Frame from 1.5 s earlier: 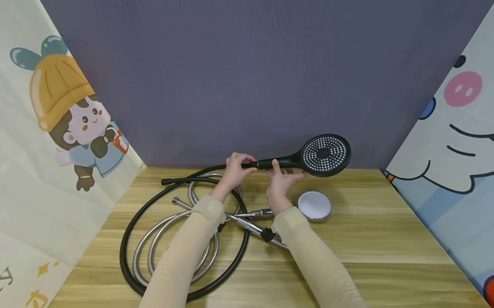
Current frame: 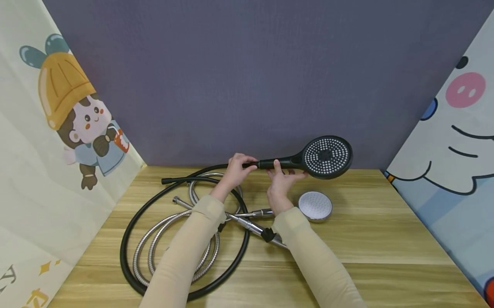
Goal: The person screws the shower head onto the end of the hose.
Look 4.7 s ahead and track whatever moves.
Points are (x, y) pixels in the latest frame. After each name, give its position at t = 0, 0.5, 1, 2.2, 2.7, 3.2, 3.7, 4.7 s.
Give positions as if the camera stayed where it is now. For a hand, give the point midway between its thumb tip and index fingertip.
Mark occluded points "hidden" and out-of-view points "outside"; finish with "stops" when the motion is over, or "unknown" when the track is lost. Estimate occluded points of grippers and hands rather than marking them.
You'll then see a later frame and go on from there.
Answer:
black shower head: (314, 158) (314, 159) (312, 155) (306, 142) (307, 146) (308, 154) (308, 163) (306, 173)
left hand: (259, 164) (260, 164) (259, 163) (256, 158) (257, 160) (259, 165) (260, 170) (247, 175)
right hand: (296, 164) (296, 164) (296, 160) (320, 150) (328, 152) (339, 159) (339, 167) (333, 179)

